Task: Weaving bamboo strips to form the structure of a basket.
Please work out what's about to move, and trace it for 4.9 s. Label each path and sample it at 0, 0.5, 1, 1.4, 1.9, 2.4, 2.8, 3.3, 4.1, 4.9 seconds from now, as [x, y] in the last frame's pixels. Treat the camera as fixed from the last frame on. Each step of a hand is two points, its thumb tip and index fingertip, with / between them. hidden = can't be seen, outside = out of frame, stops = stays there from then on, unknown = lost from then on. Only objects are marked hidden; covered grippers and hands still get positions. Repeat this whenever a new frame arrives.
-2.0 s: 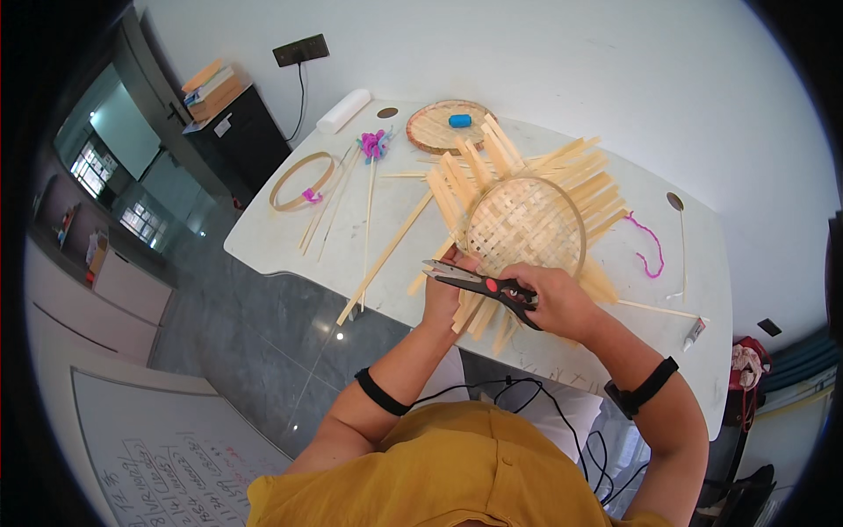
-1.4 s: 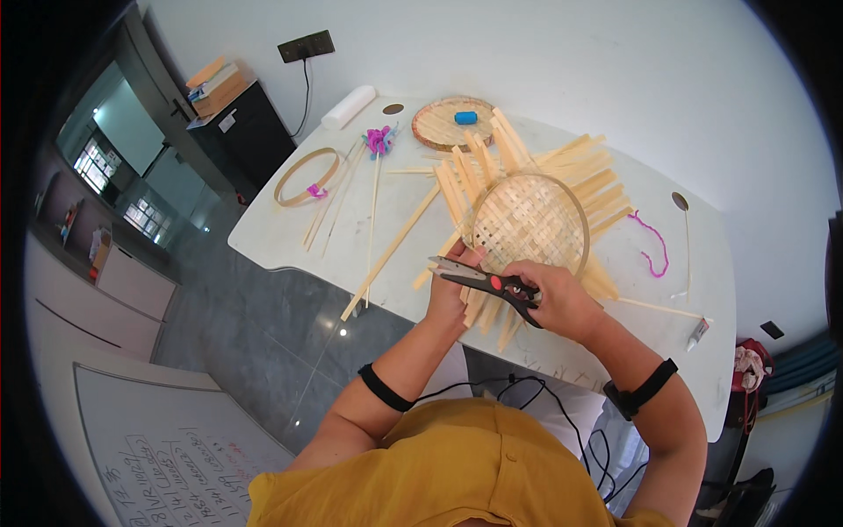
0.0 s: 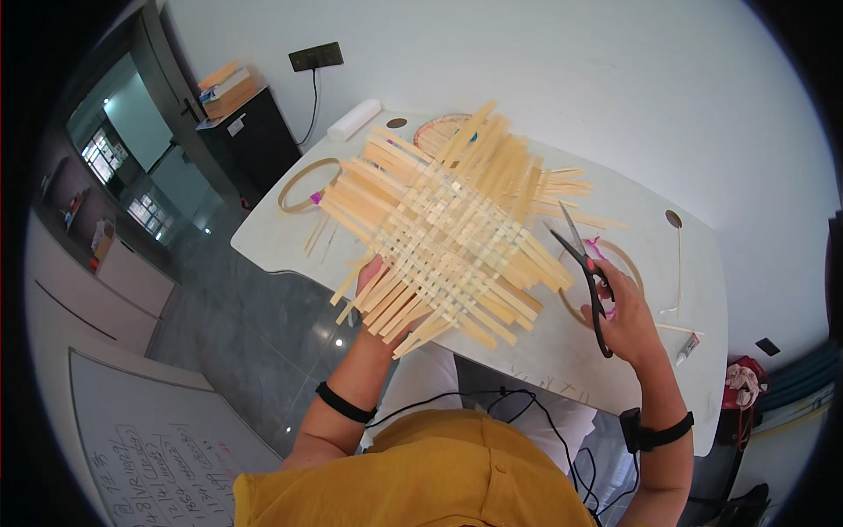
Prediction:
woven bamboo mat: [445, 240] [460, 236] [457, 240] [461, 238] [474, 234] [483, 237] [478, 242] [476, 249] [481, 245] [509, 238]
black scissors: [589, 267] [610, 237] [635, 225] [609, 250] [586, 267] [585, 277] [590, 283] [584, 307] [567, 306] [591, 321]
pink yarn piece: [595, 250] [599, 301] [620, 258] [607, 272] [529, 175] stops
left hand: [379, 253]/[411, 234] [386, 238]/[423, 221] [390, 245]/[426, 229] [391, 241]/[429, 222] [393, 236]/[431, 219] [411, 227]/[446, 215] [402, 233]/[436, 221] [400, 227]/[434, 219] [402, 220]/[442, 218] [449, 189]/[484, 196]
right hand: [591, 309]/[601, 261] [615, 272]/[625, 246] [636, 255]/[642, 237] [608, 287]/[618, 239] [586, 306]/[588, 255] [592, 313]/[589, 266] [593, 324]/[596, 268] [581, 341]/[585, 299] [561, 346]/[572, 302] [578, 358]/[592, 325]

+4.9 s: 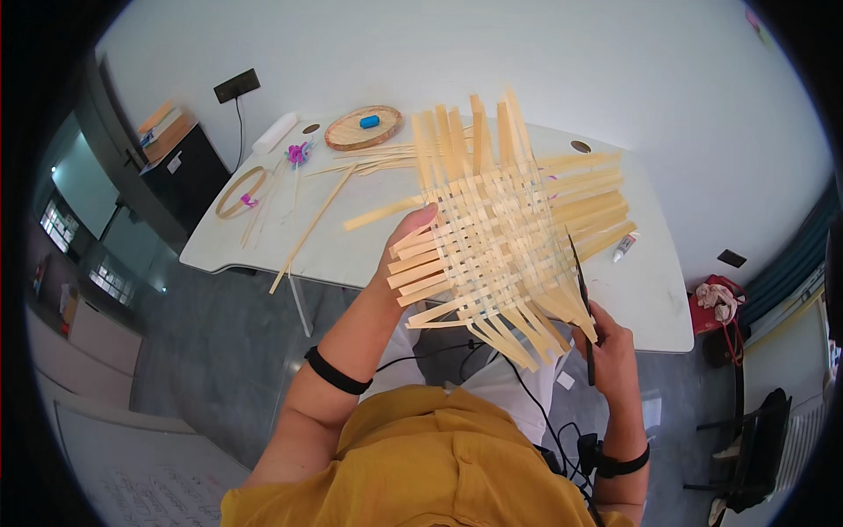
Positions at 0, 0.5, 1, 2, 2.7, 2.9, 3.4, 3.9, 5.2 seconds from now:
woven bamboo mat: [497, 240] [486, 259] [495, 259] [503, 262] [507, 263] [506, 260] [513, 265] [515, 269] [519, 276]
black scissors: [584, 298] [572, 315] [575, 314] [581, 305] [582, 303] [584, 305] [585, 295] stops
left hand: [429, 203]/[464, 202] [422, 217]/[457, 216] [429, 219]/[464, 219] [444, 218]/[473, 222] [456, 216]/[488, 222] [451, 216]/[485, 221] [458, 224]/[489, 229] [460, 226]/[491, 230] [464, 242]/[494, 247]
right hand: [579, 333]/[585, 300] [566, 353]/[572, 328] [566, 343]/[574, 316] [575, 331]/[584, 310] [577, 331]/[574, 328] [580, 331]/[577, 319] [579, 315]/[577, 303] [576, 320]/[575, 318] [577, 312]/[578, 303]

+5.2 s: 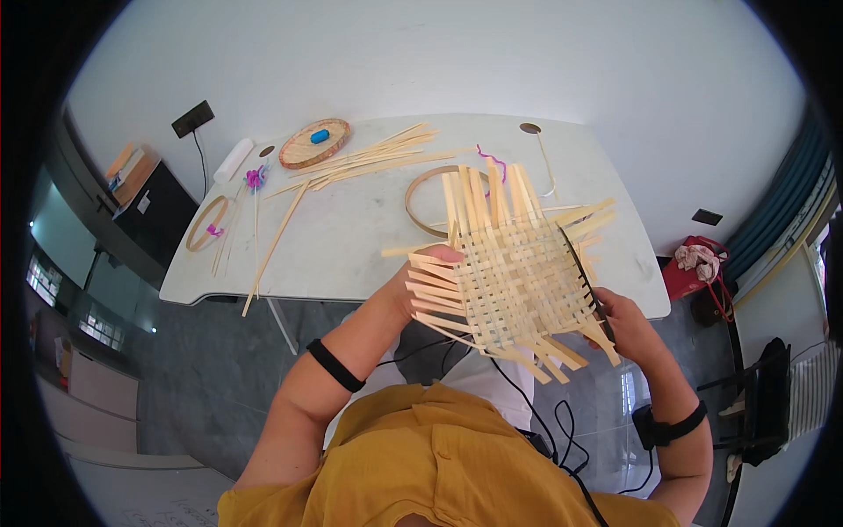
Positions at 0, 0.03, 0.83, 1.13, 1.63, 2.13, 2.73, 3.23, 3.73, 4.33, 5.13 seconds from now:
woven bamboo mat: [523, 282] [524, 283] [515, 277] [521, 274] [523, 291] [528, 290] [521, 291] [523, 304] [523, 298] [525, 297] [508, 300]
black scissors: [590, 289] [591, 288] [595, 289] [596, 281] [593, 289] [592, 283] [589, 287] [587, 281] [586, 279] [590, 287] [592, 231]
left hand: [461, 252]/[491, 254] [461, 254]/[492, 255] [447, 240]/[481, 237] [449, 237]/[482, 237] [461, 248]/[490, 250] [467, 249]/[497, 249] [472, 246]/[505, 245] [469, 264]/[498, 269] [475, 254]/[509, 258] [471, 248]/[509, 249] [460, 243]/[483, 250]
right hand: [584, 311]/[581, 301] [584, 311]/[582, 300] [591, 316]/[590, 299] [593, 313]/[590, 295] [588, 316]/[586, 297] [586, 313]/[587, 289] [583, 306]/[581, 312] [585, 305]/[579, 307] [586, 296]/[579, 310] [586, 297]/[593, 321] [567, 272]/[562, 248]

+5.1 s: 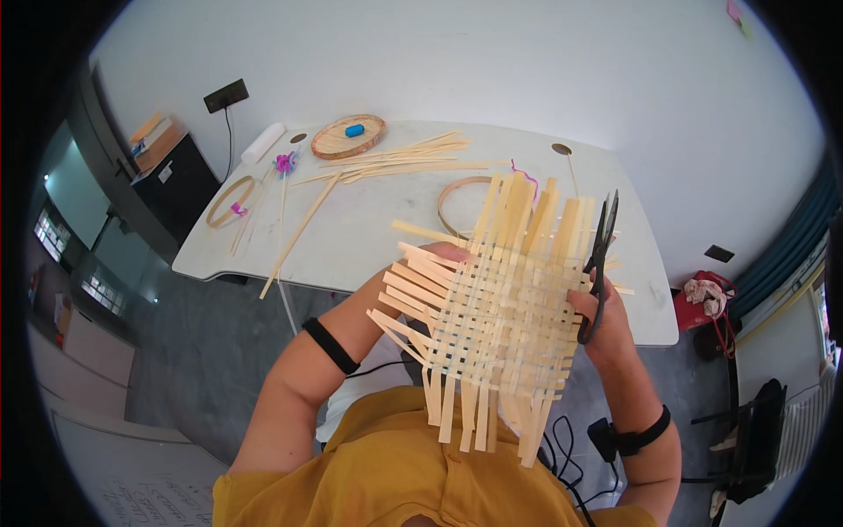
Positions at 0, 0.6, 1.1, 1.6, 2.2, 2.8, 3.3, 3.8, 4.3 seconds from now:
woven bamboo mat: [507, 318] [524, 300] [531, 245] [522, 245] [518, 245] [534, 241] [531, 245] [523, 247] [521, 265]
black scissors: [599, 258] [617, 248] [621, 249] [612, 252] [613, 254] [626, 251] stops
left hand: [466, 254]/[489, 264] [424, 218]/[478, 247] [468, 312]/[499, 286] [484, 299]/[509, 292] [494, 305]/[516, 292] [445, 278]/[487, 267] [442, 272]/[470, 260] [424, 272]/[457, 259] [444, 278]/[468, 255]
right hand: [570, 296]/[567, 272] [584, 278]/[585, 253] [593, 248]/[600, 236] [580, 249]/[592, 240] [583, 248]/[598, 242] [597, 244]/[608, 236] [597, 248]/[608, 240] [594, 249]/[608, 242] [589, 257]/[601, 245]

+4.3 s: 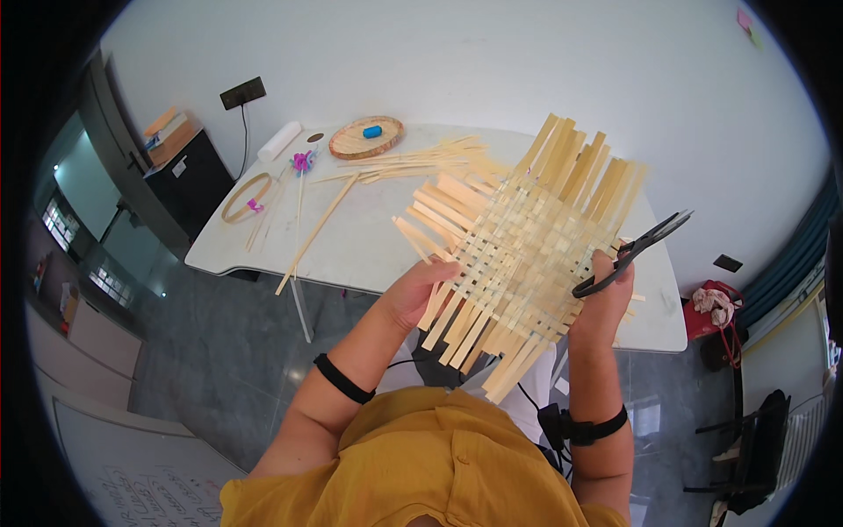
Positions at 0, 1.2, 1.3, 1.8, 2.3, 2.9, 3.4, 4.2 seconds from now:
woven bamboo mat: [529, 258] [518, 290] [520, 291] [515, 284] [504, 284] [506, 284] [510, 291] [517, 293]
black scissors: [631, 252] [660, 248] [667, 252] [655, 266] [612, 299] [608, 301] [598, 304] [604, 315]
left hand: [453, 269]/[476, 248] [455, 287]/[471, 263] [455, 287]/[470, 262] [449, 281]/[460, 250] [440, 276]/[451, 249] [445, 276]/[455, 254] [457, 272]/[466, 255] [468, 273]/[483, 261]
right hand: [596, 251]/[608, 240] [608, 270]/[633, 235] [613, 270]/[637, 236] [623, 302]/[634, 262] [610, 341]/[623, 296] [604, 341]/[616, 301] [603, 341]/[608, 324] [606, 343]/[608, 329]

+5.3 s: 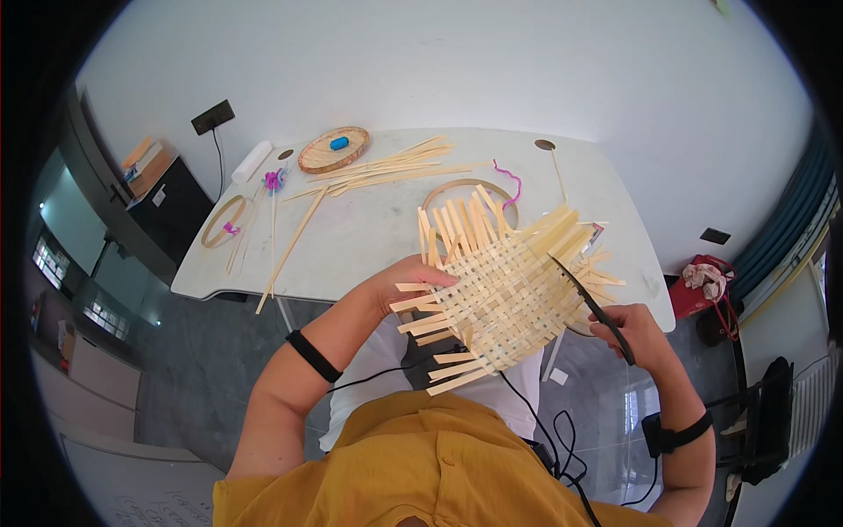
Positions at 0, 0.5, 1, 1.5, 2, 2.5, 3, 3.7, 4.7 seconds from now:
woven bamboo mat: [507, 299] [513, 314] [519, 313] [524, 312] [526, 320] [530, 318] [532, 320] [540, 319] [543, 328]
left hand: [458, 282]/[472, 269] [463, 290]/[479, 275] [468, 291]/[485, 278] [471, 292]/[490, 280] [475, 295]/[490, 281] [483, 297]/[498, 281] [484, 298]/[499, 281] [490, 296]/[505, 283] [493, 304]/[508, 291]
right hand: [596, 327]/[595, 323] [596, 333]/[598, 316] [595, 329]/[596, 310] [597, 320]/[600, 329] [598, 318]/[599, 312] [596, 316]/[596, 309] [599, 320]/[602, 308] [601, 310]/[607, 324] [596, 306]/[610, 324]

